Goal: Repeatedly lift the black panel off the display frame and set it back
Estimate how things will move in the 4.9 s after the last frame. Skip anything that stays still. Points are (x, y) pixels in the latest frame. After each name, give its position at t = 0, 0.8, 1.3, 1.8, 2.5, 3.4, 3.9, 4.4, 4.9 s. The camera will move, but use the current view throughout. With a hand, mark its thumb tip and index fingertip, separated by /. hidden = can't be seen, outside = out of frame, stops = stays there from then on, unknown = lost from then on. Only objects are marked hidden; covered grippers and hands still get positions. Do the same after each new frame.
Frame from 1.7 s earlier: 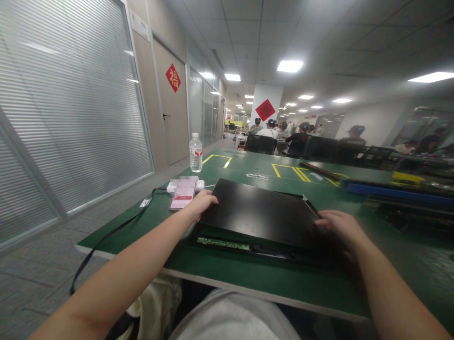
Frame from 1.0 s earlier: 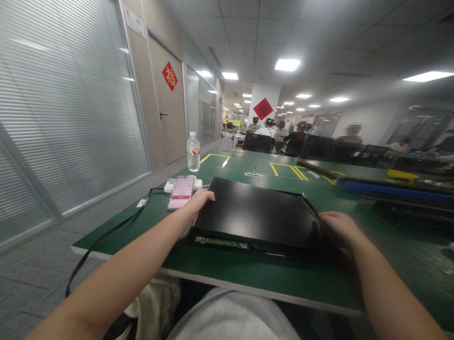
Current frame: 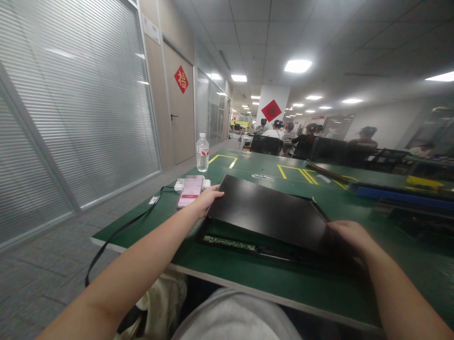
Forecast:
left hand: (226, 196)/(229, 186) (226, 200)/(230, 192) (227, 199)/(227, 193) (226, 200)/(230, 192) (226, 205)/(225, 201) (223, 208)/(221, 205) stops
right hand: (328, 226)/(325, 229) (329, 226)/(327, 230) (330, 226)/(326, 230) (330, 227)/(327, 230) (336, 235)/(326, 228) (336, 234)/(326, 227) (337, 235)/(326, 227) (335, 235)/(325, 228) (333, 234)/(325, 227)

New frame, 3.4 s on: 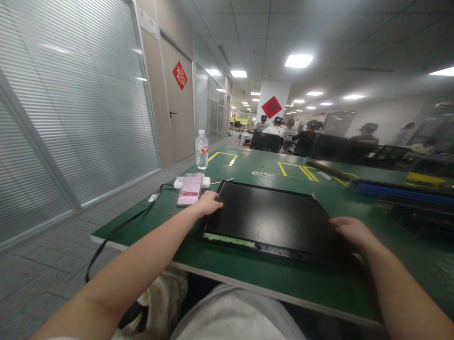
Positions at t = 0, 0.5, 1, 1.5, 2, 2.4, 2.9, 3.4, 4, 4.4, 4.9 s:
left hand: (223, 205)/(221, 203) (221, 205)/(220, 202) (222, 205)/(221, 202) (223, 207)/(222, 201) (230, 226)/(235, 204) (223, 235)/(235, 208) (218, 204)/(223, 197) (214, 205)/(220, 204) (213, 204)/(220, 202) (214, 204)/(220, 201) (213, 201)/(220, 197)

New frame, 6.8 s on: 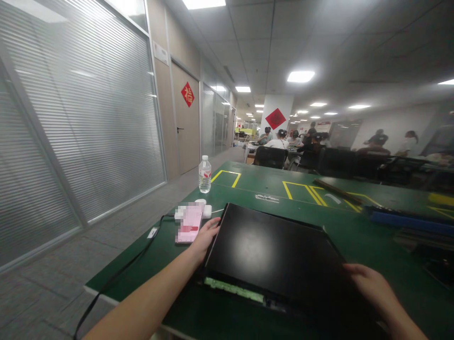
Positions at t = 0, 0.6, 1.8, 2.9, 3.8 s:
black flat panel: (272, 253) (272, 254) (272, 242) (361, 243) hidden
left hand: (225, 227)/(220, 219) (228, 228)/(229, 223) (234, 234)/(234, 215) (228, 247)/(232, 235) (229, 249)/(232, 239)
right hand: (353, 277)/(340, 269) (351, 274)/(341, 267) (343, 256)/(340, 255) (402, 267)/(416, 268) unknown

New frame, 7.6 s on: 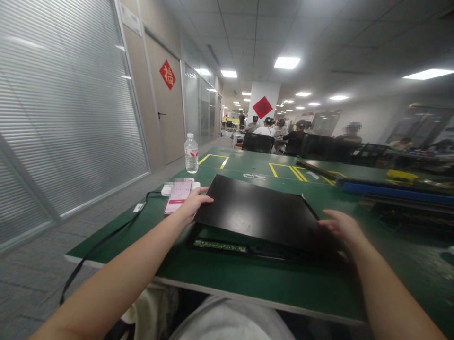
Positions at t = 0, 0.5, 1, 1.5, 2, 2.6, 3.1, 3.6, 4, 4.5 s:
left hand: (214, 201)/(210, 189) (216, 205)/(212, 194) (216, 208)/(212, 197) (216, 209)/(213, 199) (217, 209)/(213, 199) (219, 208)/(214, 198) (219, 208)/(217, 198) stops

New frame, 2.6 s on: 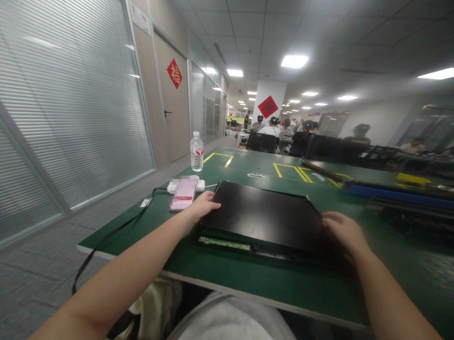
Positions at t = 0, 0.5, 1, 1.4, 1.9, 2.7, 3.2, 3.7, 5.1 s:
left hand: (224, 206)/(219, 196) (224, 207)/(222, 196) (222, 207)/(223, 196) (224, 207)/(222, 197) (223, 207)/(222, 198) (225, 202)/(225, 194) (219, 207)/(220, 204) stops

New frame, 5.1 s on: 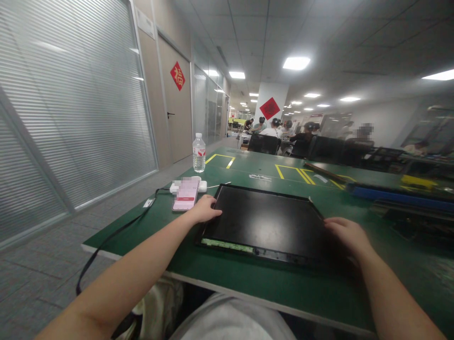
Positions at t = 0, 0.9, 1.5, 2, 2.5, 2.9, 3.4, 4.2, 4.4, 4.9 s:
black display frame with green circuit strip: (260, 253) (260, 253) (260, 253) (260, 253) (260, 253) (260, 253) (260, 253) (263, 248) stops
left hand: (222, 213)/(220, 206) (220, 240)/(233, 216) (218, 242)/(236, 217) (217, 239)/(237, 219) (217, 238)/(236, 219) (221, 236)/(236, 217) (219, 211)/(221, 201) (216, 204)/(223, 196) (220, 201)/(223, 191) (226, 202)/(220, 190)

